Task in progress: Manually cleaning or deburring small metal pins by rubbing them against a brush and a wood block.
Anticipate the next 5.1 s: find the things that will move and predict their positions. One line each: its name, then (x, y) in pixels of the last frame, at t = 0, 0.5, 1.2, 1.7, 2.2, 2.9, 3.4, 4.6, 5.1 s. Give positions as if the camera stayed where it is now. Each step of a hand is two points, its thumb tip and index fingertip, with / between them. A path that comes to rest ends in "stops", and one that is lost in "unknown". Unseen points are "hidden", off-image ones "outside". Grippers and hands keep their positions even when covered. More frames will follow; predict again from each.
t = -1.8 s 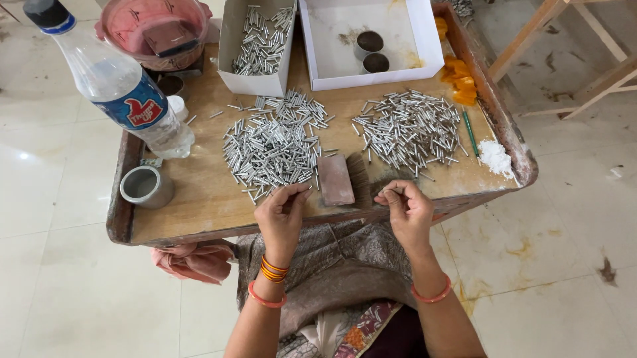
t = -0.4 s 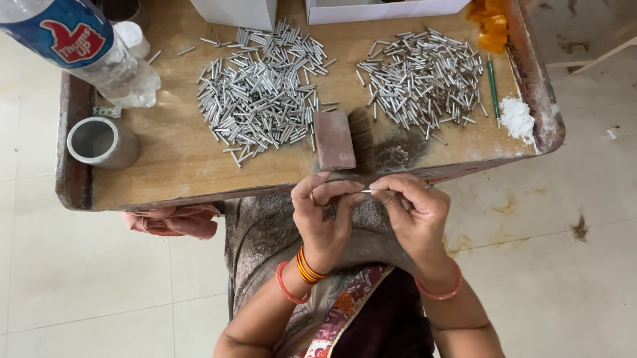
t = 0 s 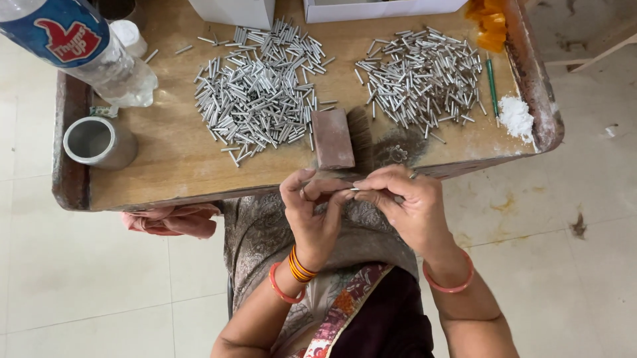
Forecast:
left hand: (344, 191)/(313, 175) (345, 199)/(310, 173) (342, 191)/(311, 166) (362, 176)/(344, 137) (350, 157)/(349, 132) (364, 153)/(361, 142) (362, 180)/(355, 140) (313, 156)/(316, 151) (351, 186)/(351, 181)
right hand: (362, 195)/(364, 184) (359, 208)/(358, 186) (347, 215)/(354, 178) (395, 151)/(414, 117) (383, 149)/(384, 133) (375, 154)/(380, 144) (390, 172)/(396, 155) (401, 160)/(400, 159) (391, 182)/(389, 178)

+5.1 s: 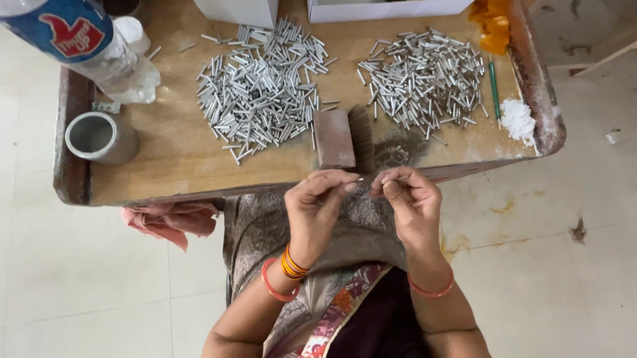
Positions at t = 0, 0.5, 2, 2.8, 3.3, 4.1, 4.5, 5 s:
small silver metal pin: (359, 180) (365, 195) (352, 198) hidden hidden hidden hidden hidden
left hand: (347, 187)/(348, 181) (361, 199)/(326, 169) (345, 203)/(314, 180) (355, 157)/(359, 138) (368, 153)/(365, 143) (350, 192)/(343, 178) (369, 193)/(346, 161) (315, 160)/(314, 153)
right hand: (388, 182)/(386, 178) (375, 192)/(375, 190) (370, 205)/(357, 197) (378, 161)/(376, 148) (375, 152)/(377, 143) (393, 184)/(396, 176) (371, 209)/(379, 198) (402, 160)/(399, 159)

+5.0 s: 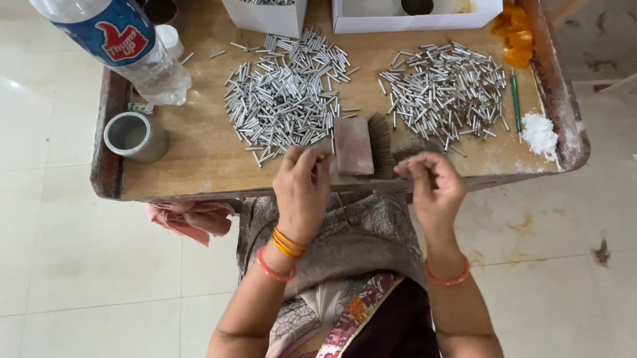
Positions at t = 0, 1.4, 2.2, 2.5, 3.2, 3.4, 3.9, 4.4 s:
left hand: (326, 159)/(325, 151) (359, 191)/(331, 179) (357, 199)/(325, 180) (361, 196)/(332, 175) (362, 164)/(369, 145) (378, 161)/(380, 140) (378, 157)/(376, 147) (380, 177)/(367, 152)
right hand: (411, 161)/(408, 159) (382, 200)/(386, 174) (377, 205)/(378, 190) (384, 198)/(376, 190) (398, 158)/(398, 144) (390, 158)/(388, 149) (395, 155)/(397, 147) (409, 171)/(414, 155)

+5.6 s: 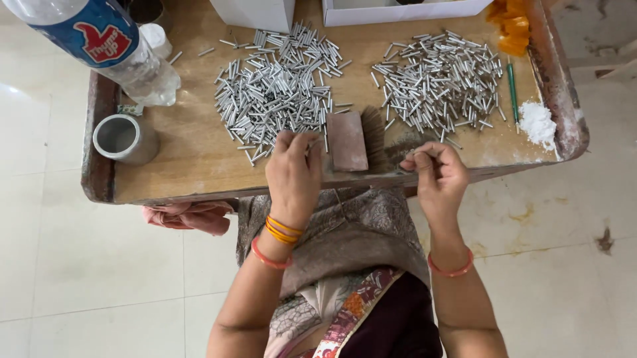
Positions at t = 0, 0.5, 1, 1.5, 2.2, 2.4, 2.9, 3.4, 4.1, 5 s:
small silver metal pin: hidden (298, 147) (318, 159) (358, 187) (365, 196) (365, 196) (360, 197) (361, 202) (353, 196) (331, 161)
left hand: (315, 143)/(315, 134) (307, 127)/(308, 122) (302, 159)/(307, 147) (350, 191)/(348, 182) (357, 199)/(325, 166) (359, 201)/(322, 166) (348, 197)/(315, 181) (352, 205)/(310, 179) (341, 196)/(318, 181) (328, 201)/(330, 195)
right hand: (416, 155)/(415, 154) (411, 157)/(411, 156) (406, 180)/(406, 175) (386, 193)/(386, 190) (380, 194)/(381, 189) (376, 194)/(379, 190) (369, 208)/(371, 186) (363, 212)/(366, 202) (367, 192)/(364, 187) (376, 175)/(393, 125)

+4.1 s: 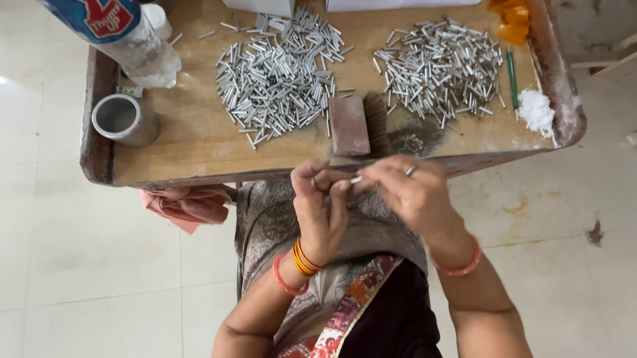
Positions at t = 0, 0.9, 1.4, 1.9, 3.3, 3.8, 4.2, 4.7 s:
small silver metal pin: (355, 180) (333, 145) (321, 126) hidden hidden hidden hidden hidden
left hand: (343, 181)/(321, 166) (329, 192)/(332, 186) (318, 131)/(321, 117) (392, 145)/(397, 49) (380, 124)/(383, 97) (381, 124)/(378, 112) (376, 147)/(378, 98) (394, 184)/(381, 141)
right hand: (369, 176)/(366, 170) (378, 160)/(395, 110) (385, 147)/(393, 95) (407, 97)/(394, 69) (393, 121)/(388, 105) (388, 126)/(392, 113) (415, 147)/(420, 136) (405, 173)/(409, 162)

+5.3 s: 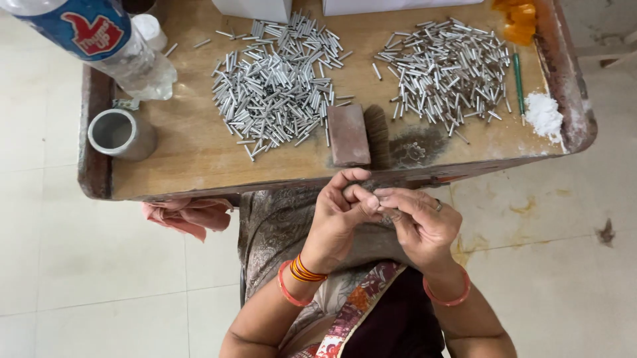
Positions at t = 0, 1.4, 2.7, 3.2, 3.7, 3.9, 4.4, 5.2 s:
small silver metal pin: hidden (377, 194) (363, 199) (356, 200) (362, 196) hidden hidden hidden
left hand: (373, 198)/(368, 175) (370, 198)/(335, 166) (355, 199)/(320, 178) (354, 202)/(323, 187) (355, 195)/(332, 179) (385, 175)/(364, 131) (365, 148)/(364, 126) (376, 145)/(374, 132)
right hand: (384, 201)/(387, 195) (388, 192)/(387, 190) (370, 201)/(370, 196) (362, 214)/(365, 201) (377, 196)/(374, 181) (428, 135)/(441, 111) (401, 136)/(403, 112) (402, 142)/(408, 136)

